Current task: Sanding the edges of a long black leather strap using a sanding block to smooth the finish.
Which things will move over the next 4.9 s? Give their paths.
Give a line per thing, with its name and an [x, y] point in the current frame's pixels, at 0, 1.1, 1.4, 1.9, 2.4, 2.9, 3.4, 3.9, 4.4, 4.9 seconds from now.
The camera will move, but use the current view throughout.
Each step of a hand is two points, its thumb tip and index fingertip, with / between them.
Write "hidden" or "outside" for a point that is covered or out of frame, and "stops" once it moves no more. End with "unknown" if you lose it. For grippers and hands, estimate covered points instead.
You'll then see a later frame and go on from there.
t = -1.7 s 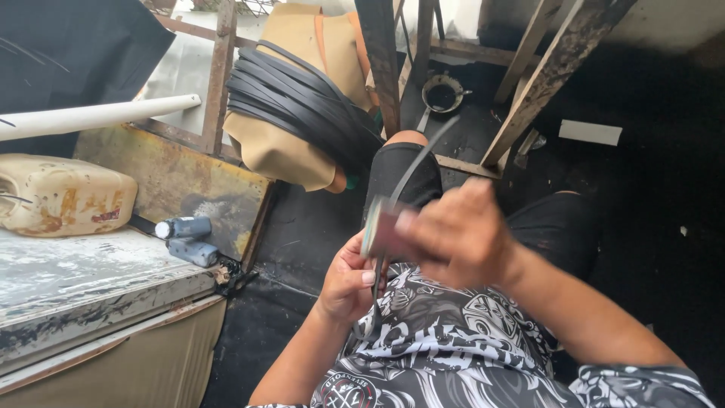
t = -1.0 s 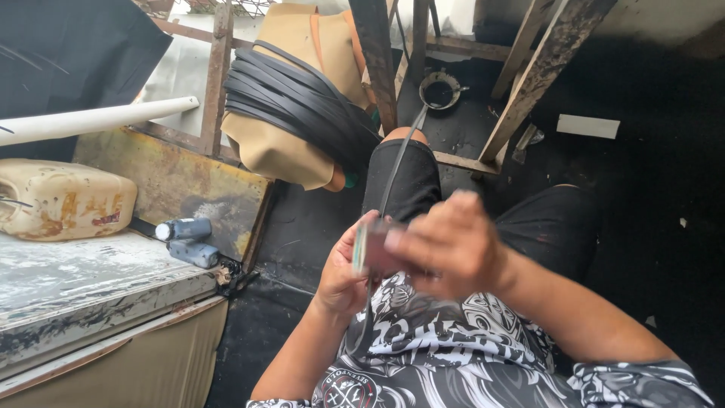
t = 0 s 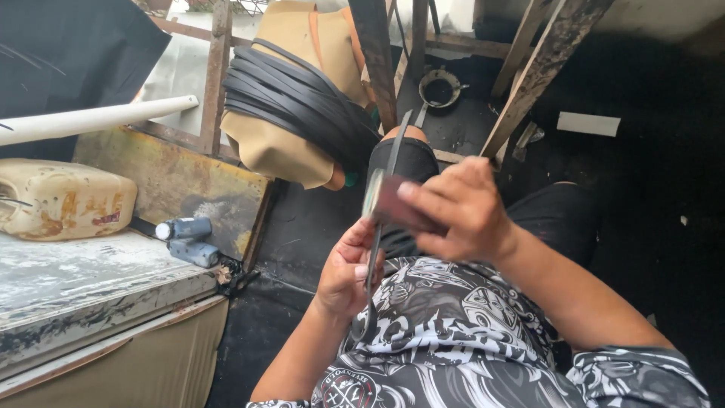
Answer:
reddish-brown sanding block: [399, 203] [381, 254] [380, 258] [383, 228] [395, 203] [376, 279] [410, 192] [388, 242] [379, 271] [410, 189]
long black leather strap: [374, 252] [375, 286] [373, 291] [376, 265] [374, 254] [371, 246] [376, 257] [368, 276] [368, 299] [375, 263]
left hand: [370, 270]/[376, 215] [369, 270]/[375, 211] [367, 265]/[376, 208] [376, 265]/[376, 232] [370, 271]/[375, 218] [358, 261]/[370, 207] [371, 281]/[379, 221] [371, 260]/[373, 209] [366, 269]/[374, 209] [369, 282]/[381, 220]
right hand: [410, 226]/[398, 196] [396, 271]/[381, 249] [393, 271]/[378, 253] [397, 243]/[382, 222] [408, 228]/[394, 197] [391, 289]/[375, 273] [411, 215]/[410, 180] [404, 257]/[388, 237] [386, 283]/[375, 266] [416, 212]/[411, 177]

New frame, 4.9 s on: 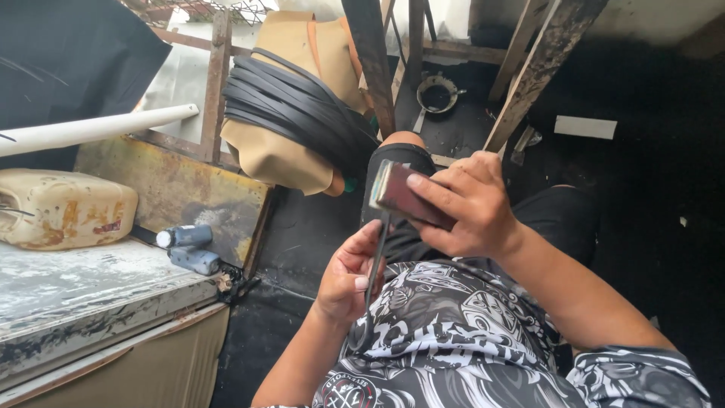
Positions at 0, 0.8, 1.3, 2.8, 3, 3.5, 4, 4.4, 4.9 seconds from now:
reddish-brown sanding block: [408, 194] [387, 240] [379, 270] [398, 220] [379, 269] [400, 222] [403, 214] [383, 271] [390, 247]
long black leather strap: [374, 267] [367, 288] [369, 301] [374, 291] [370, 308] [370, 297] [370, 295] [368, 311] [371, 302]
left hand: [368, 287]/[379, 225] [373, 265]/[375, 211] [371, 270]/[376, 214] [367, 262]/[373, 238] [367, 258]/[374, 215] [374, 276]/[378, 242] [379, 275]/[382, 224] [362, 270]/[376, 226] [380, 274]/[384, 231]
right hand: [414, 217]/[409, 182] [399, 252]/[386, 235] [389, 282]/[375, 265] [409, 241]/[396, 209] [393, 288]/[378, 265] [413, 247]/[399, 216] [411, 236]/[401, 205] [400, 286]/[383, 267] [406, 267]/[388, 247]

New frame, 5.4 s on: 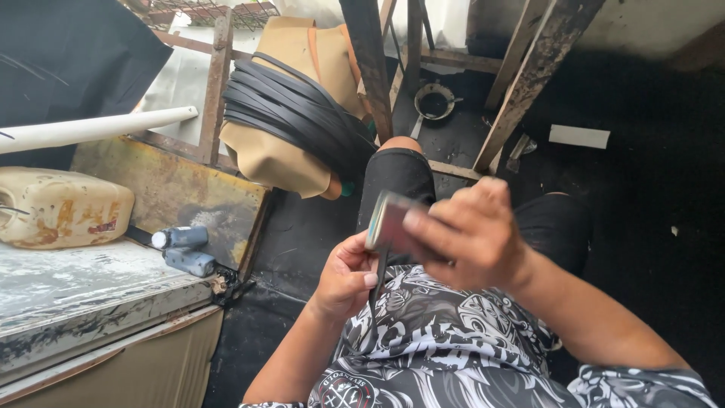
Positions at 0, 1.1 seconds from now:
reddish-brown sanding block: [402, 227] [393, 243]
right hand: [419, 248]/[406, 225] [402, 255]/[396, 238]

